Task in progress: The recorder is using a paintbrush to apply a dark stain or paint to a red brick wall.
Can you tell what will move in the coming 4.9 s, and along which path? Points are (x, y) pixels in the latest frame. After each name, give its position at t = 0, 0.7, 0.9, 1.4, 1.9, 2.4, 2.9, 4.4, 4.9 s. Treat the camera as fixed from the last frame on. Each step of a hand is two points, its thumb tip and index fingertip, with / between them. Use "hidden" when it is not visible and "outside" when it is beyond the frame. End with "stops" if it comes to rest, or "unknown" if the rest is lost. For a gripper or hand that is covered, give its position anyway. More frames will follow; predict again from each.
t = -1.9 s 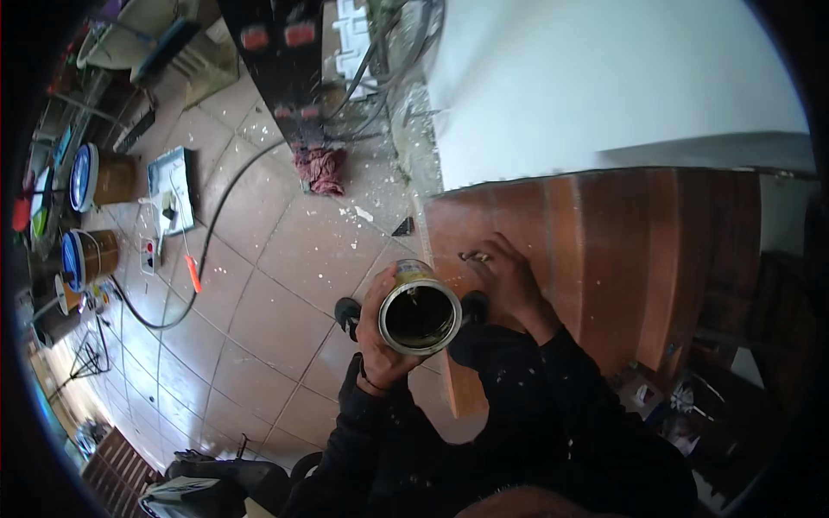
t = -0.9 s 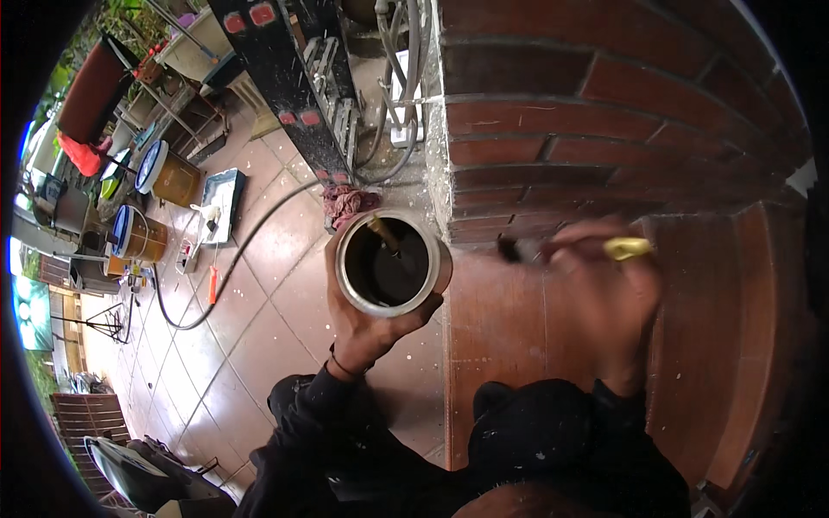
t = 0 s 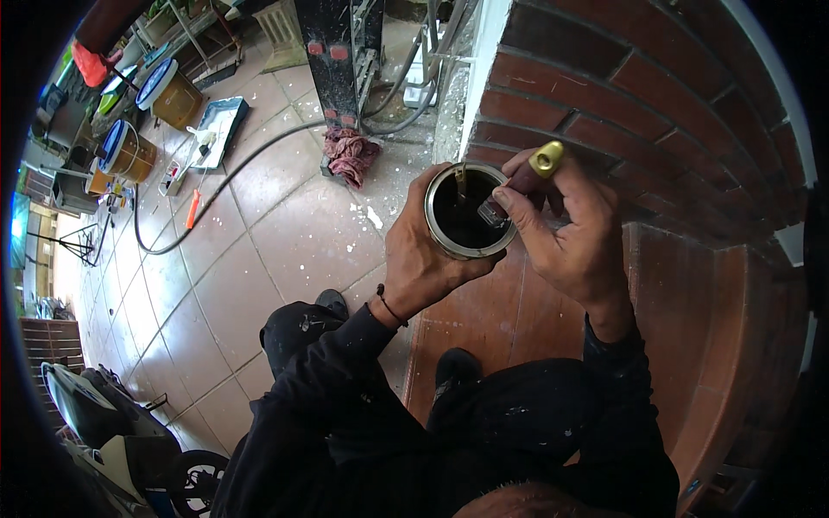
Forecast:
open metal can of dark stain: (471, 210) (478, 186) (459, 192) (470, 167) (499, 162) (489, 171) hidden (455, 195) (457, 193)
paintbrush with maroon, yellow-tipped handle: (521, 183) (546, 165) (529, 166) (554, 149) (660, 70) (635, 64) (677, 78) (698, 91) (681, 40)
left hand: (497, 252)/(448, 167) (507, 232)/(459, 139) (489, 235)/(434, 147) (504, 212)/(444, 125) (529, 206)/(478, 121) (518, 217)/(474, 131) unknown
right hand: (502, 194)/(515, 174) (582, 143)/(574, 147) (559, 145)/(546, 152) (594, 148)/(585, 134) (693, 94)/(696, 82) (649, 86)/(674, 83) (691, 98)/(708, 97) (708, 110)/(726, 110) (689, 61)/(719, 59)

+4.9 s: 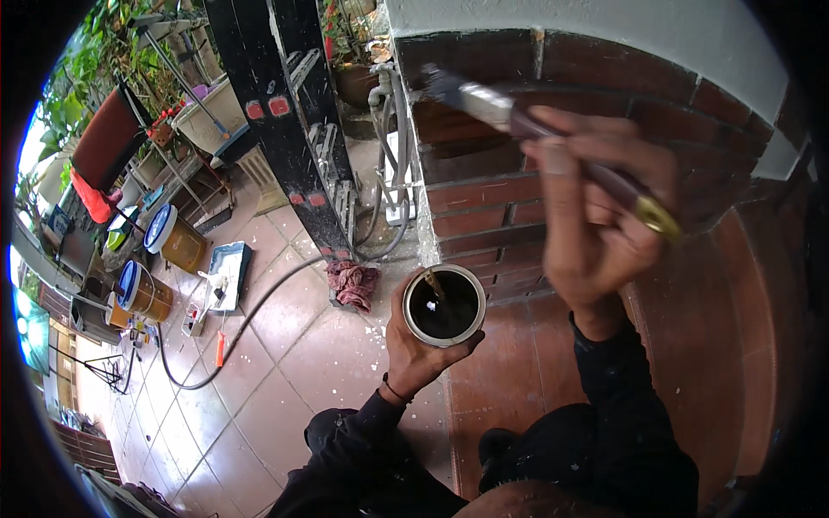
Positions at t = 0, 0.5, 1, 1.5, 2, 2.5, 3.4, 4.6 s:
open metal can of dark stain: (443, 306) (444, 303) (450, 304) (445, 304) (451, 305) (445, 305) (455, 304) (491, 303)
paintbrush with maroon, yellow-tipped handle: (541, 133) (514, 123) (582, 124) (521, 87) (571, 79) (541, 76) (623, 95) (643, 141)
left hand: (480, 335)/(421, 272) (482, 332)/(424, 270) (486, 333)/(426, 269) (481, 332)/(422, 269) (487, 335)/(426, 270) (482, 334)/(424, 272) (490, 333)/(434, 270) (520, 334)/(467, 270)
right hand: (557, 145)/(578, 127) (511, 128)/(526, 110) (587, 123)/(608, 110) (514, 87)/(536, 69) (565, 76)/(584, 57) (536, 77)/(557, 63) (624, 94)/(644, 87) (674, 147)/(667, 131)

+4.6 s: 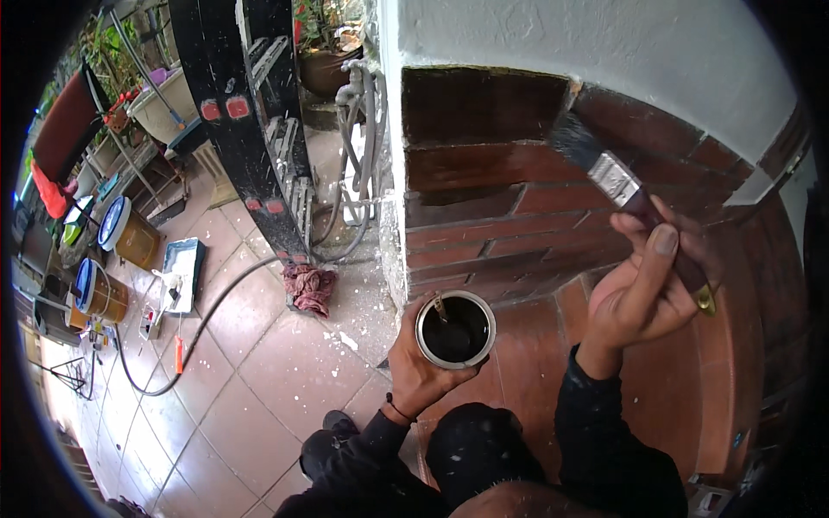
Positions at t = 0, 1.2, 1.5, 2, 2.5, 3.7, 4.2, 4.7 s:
open metal can of dark stain: (455, 330) (350, 351) (388, 339) (451, 296) (442, 332) (452, 316) (433, 316) (429, 315)
paintbrush with maroon, yellow-tipped handle: (637, 203) (592, 195) (525, 159) (533, 183) (515, 171) (520, 192) (487, 246) (520, 230)
left hand: (483, 360)/(430, 296) (405, 381)/(317, 309) (442, 367)/(354, 296) (495, 337)/(421, 264) (491, 362)/(401, 296) (493, 350)/(425, 288) (475, 345)/(403, 288) (469, 339)/(396, 284)
right hand: (669, 217)/(664, 198) (588, 195)/(607, 187) (531, 172)/(545, 152) (546, 191)/(557, 174) (512, 175)/(528, 164) (498, 199)/(507, 199) (480, 250)/(487, 255) (519, 227)/(533, 228)

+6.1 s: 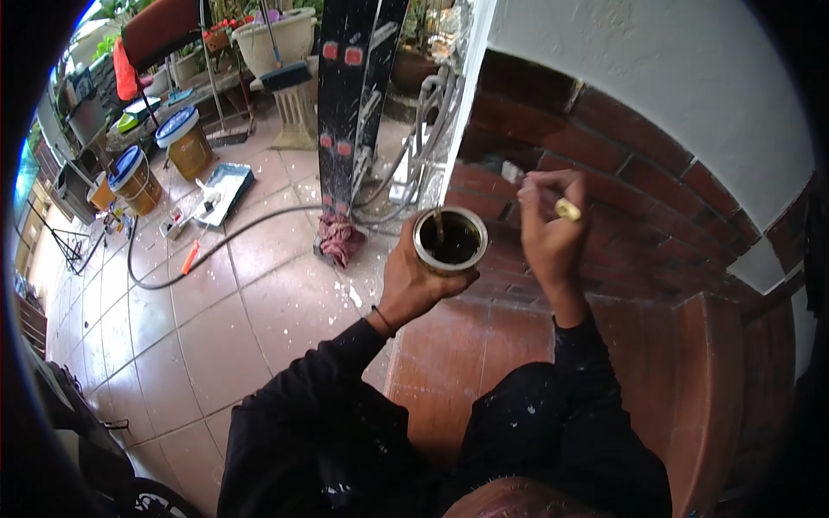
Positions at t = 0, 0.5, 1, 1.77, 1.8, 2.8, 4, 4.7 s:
open metal can of dark stain: (449, 241) (466, 246) (468, 241) (468, 235) (467, 235) (462, 244) (459, 248) (462, 254)
paintbrush with maroon, yellow-tipped handle: (534, 188) (518, 224) (523, 223) (518, 223) (519, 223) (559, 199) (592, 163) (607, 144)
left hand: (476, 275)/(435, 213) (489, 280)/(449, 215) (491, 277)/(451, 212) (493, 268)/(450, 205) (493, 268)/(450, 204) (485, 277)/(445, 214) (484, 281)/(448, 217) (487, 291)/(453, 223)
right hand: (534, 184)/(545, 181) (510, 223)/(523, 210) (529, 209)/(539, 199) (535, 210)/(528, 211) (536, 211)/(530, 210) (557, 197)/(563, 190) (594, 162)/(599, 160) (593, 142)/(604, 138)

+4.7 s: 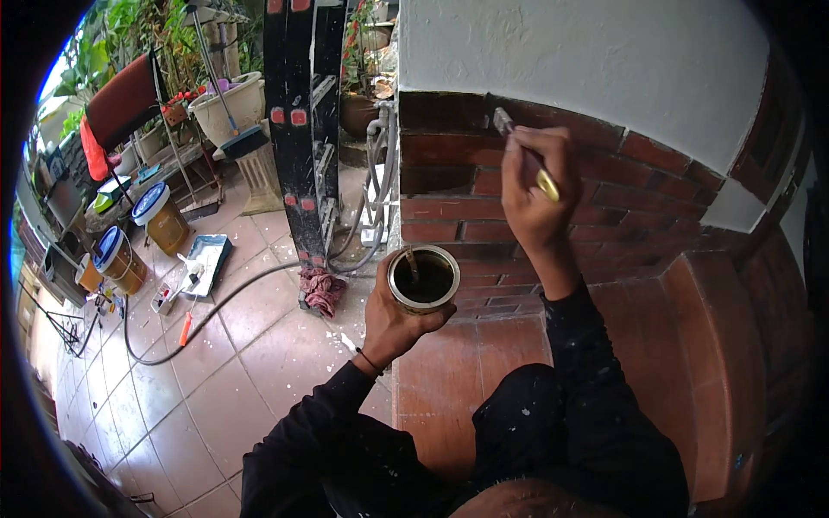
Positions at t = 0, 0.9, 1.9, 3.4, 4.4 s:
open metal can of dark stain: (422, 280) (432, 280) (432, 284) (443, 287) (443, 287)
paintbrush with maroon, yellow-tipped handle: (522, 146) (522, 156) (542, 165) (606, 158) (548, 142)
left hand: (452, 308)/(408, 254) (461, 312)/(415, 254) (462, 313)/(419, 256) (468, 320)/(428, 261) (467, 320)/(428, 260)
right hand: (510, 148)/(517, 142) (509, 154)/(515, 148) (537, 161)/(543, 157) (593, 148)/(599, 147) (542, 139)/(547, 135)

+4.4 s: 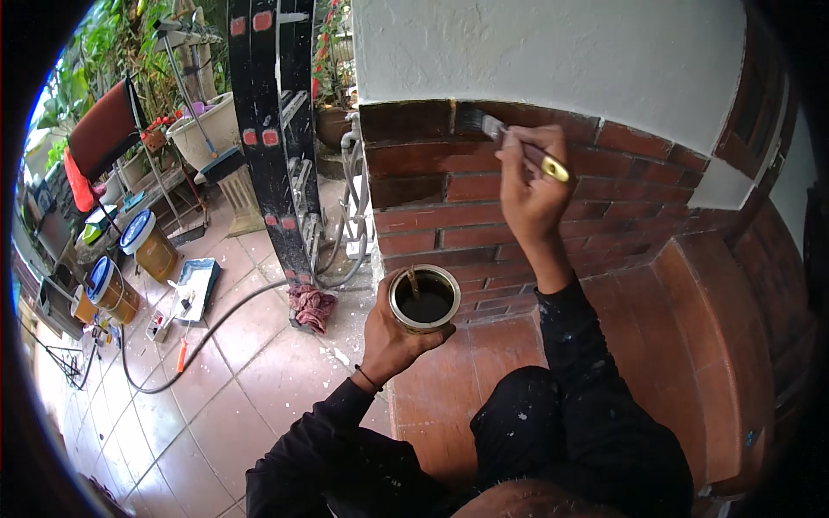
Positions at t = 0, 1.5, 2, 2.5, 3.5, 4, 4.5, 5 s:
paintbrush with maroon, yellow-tipped handle: (516, 142) (477, 259) (498, 223) (596, 161) (540, 144) (534, 135) (586, 149) (613, 152)
left hand: (451, 330)/(406, 273) (443, 314)/(394, 265) (450, 311)/(401, 262) (451, 319)/(405, 270) (450, 326)/(406, 273) stops
right hand: (509, 140)/(513, 135) (485, 250)/(490, 243) (514, 218)/(506, 216) (596, 159)/(605, 160) (544, 146)/(556, 138) (537, 133)/(548, 130) (587, 145)/(597, 145) (619, 149)/(626, 152)

